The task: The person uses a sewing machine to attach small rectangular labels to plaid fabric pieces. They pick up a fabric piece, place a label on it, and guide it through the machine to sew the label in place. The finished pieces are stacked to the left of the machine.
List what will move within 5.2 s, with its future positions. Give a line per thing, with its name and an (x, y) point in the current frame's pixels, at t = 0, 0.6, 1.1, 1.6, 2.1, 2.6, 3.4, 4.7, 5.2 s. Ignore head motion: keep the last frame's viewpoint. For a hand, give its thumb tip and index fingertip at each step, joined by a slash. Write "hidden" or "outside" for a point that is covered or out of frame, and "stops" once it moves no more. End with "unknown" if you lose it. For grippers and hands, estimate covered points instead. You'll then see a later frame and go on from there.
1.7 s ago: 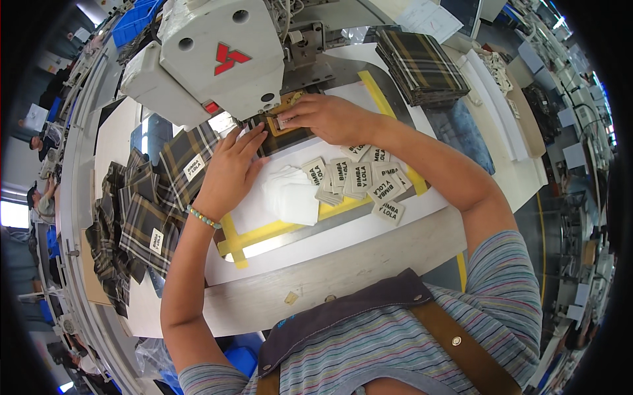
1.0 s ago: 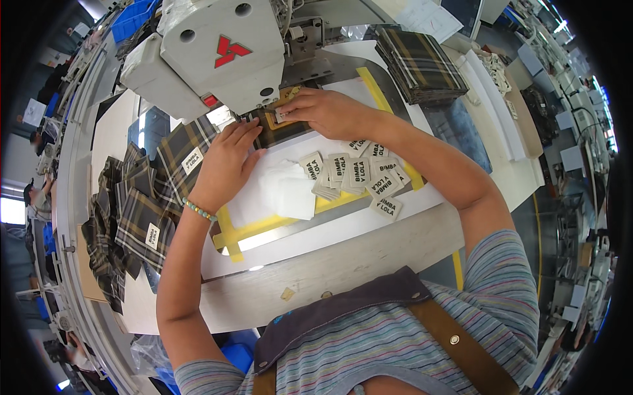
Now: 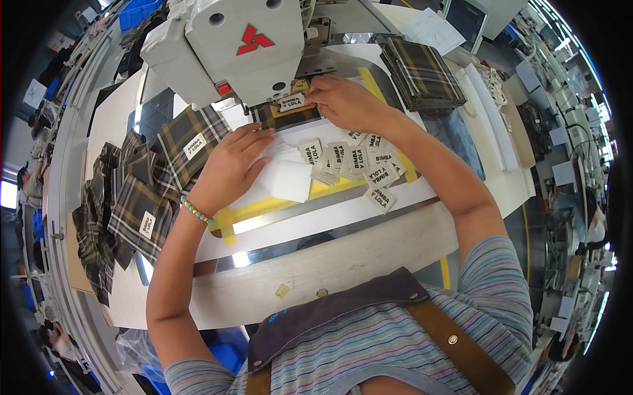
plaid fabric piece with label: (290, 109) (281, 119) (278, 121) (274, 114) (269, 114) (277, 115) (255, 130) (182, 135) (182, 135)
left hand: (264, 161)/(272, 137) (272, 139)/(277, 117) (269, 142)/(277, 122) (268, 135)/(273, 115) (236, 140)/(234, 120) (250, 140)/(240, 123) (223, 151)/(214, 152) (276, 186)/(284, 155) (330, 219)/(342, 181)
right hand: (323, 106)/(305, 105) (347, 104)/(336, 98) (346, 105)/(336, 101) (346, 105)/(337, 102) (326, 117)/(314, 105) (322, 125)/(316, 109) (327, 130)/(326, 122) (379, 212)/(365, 158) (380, 179)/(372, 125)

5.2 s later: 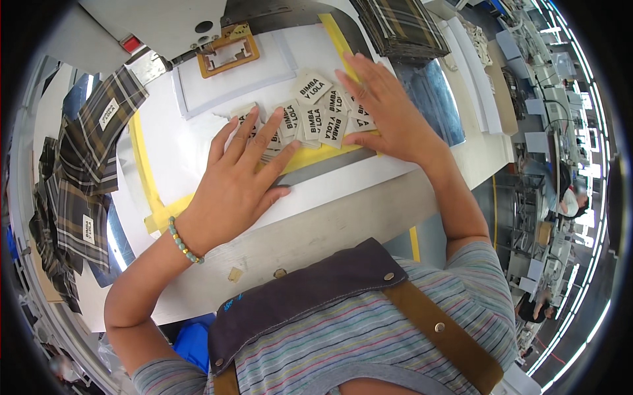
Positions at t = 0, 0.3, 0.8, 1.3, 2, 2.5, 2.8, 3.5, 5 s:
pile of printed labels: (309, 117) (297, 128) (293, 124) stops
stack of white backing squares: (184, 157) (184, 157) (184, 157) (205, 155) (211, 133) (211, 139) (222, 143) stops
white backing square: hidden hidden hidden hidden (209, 130) (212, 109) (205, 108) (232, 59) (227, 55)
left hand: (281, 191)/(293, 144) (273, 179)/(285, 122) (210, 138)/(213, 113) (217, 160)/(216, 102) (217, 157)/(211, 88) (218, 145)/(204, 85) (200, 118)/(198, 107) (244, 134)/(243, 92) (258, 129)/(239, 71)
right hand: (342, 139)/(334, 73) (301, 155)/(276, 86) (408, 36)/(405, 22) (257, 190)/(244, 160) (230, 129)/(226, 105) (232, 104)/(244, 101) (216, 105)/(224, 95) (265, 46)/(264, 44) (256, 101)/(253, 71)

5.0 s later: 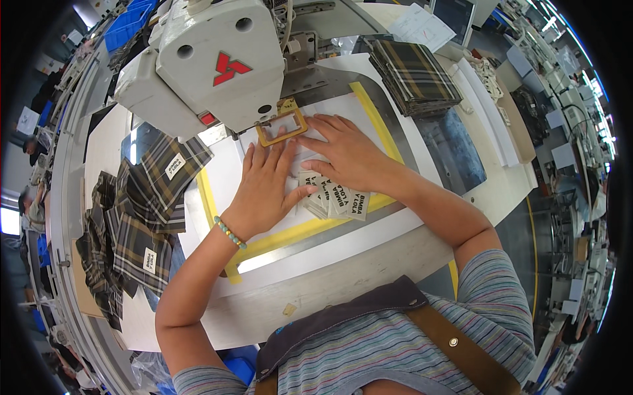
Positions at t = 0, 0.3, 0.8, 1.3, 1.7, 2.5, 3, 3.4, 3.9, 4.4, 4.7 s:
plaid fabric piece: (416, 73) (416, 73) (416, 73) (412, 66) (411, 67) (341, 101) (305, 126) (283, 131) stops
left hand: (311, 188)/(291, 140) (314, 189)/(290, 139) (290, 220)/(277, 168) (286, 203)/(287, 169) (295, 196)/(299, 173) (318, 140)/(316, 141) (263, 169)/(267, 163) (246, 185)/(259, 162) (239, 199)/(254, 168) (231, 194)/(250, 164) (233, 193)/(250, 164)
right hand: (308, 165)/(303, 139) (313, 162)/(308, 135) (424, 99)/(421, 91) (425, 89)/(426, 88) (425, 59)/(427, 58) (381, 130)/(375, 127) (355, 130)/(352, 127) (329, 156)/(322, 127) (341, 163)/(328, 138) stops

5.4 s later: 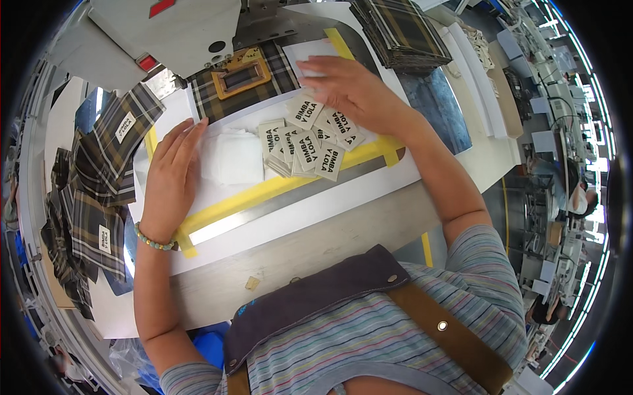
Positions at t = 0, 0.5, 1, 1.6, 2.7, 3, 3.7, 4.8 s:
plaid fabric piece: (242, 83) (242, 83) (242, 83) (242, 83) (242, 83) (242, 83) (242, 83) (233, 93)
Bimba y Lola label: hidden (338, 114) (292, 110) (277, 71) (241, 78) (239, 78) (238, 82) (233, 83)
left hand: (188, 156)/(205, 121) (184, 152)/(198, 118) (272, 136)/(275, 117) (224, 112)/(228, 94) (229, 118)/(233, 91) (230, 118)/(233, 92) (212, 113)/(212, 95) (203, 125)/(202, 96)
right hand: (316, 101)/(301, 81) (338, 112)/(340, 106) (303, 96)/(290, 81) (285, 66)/(284, 64) (261, 71)/(254, 70) (264, 82)/(248, 81) (262, 89)/(235, 89) (259, 85)/(237, 88)

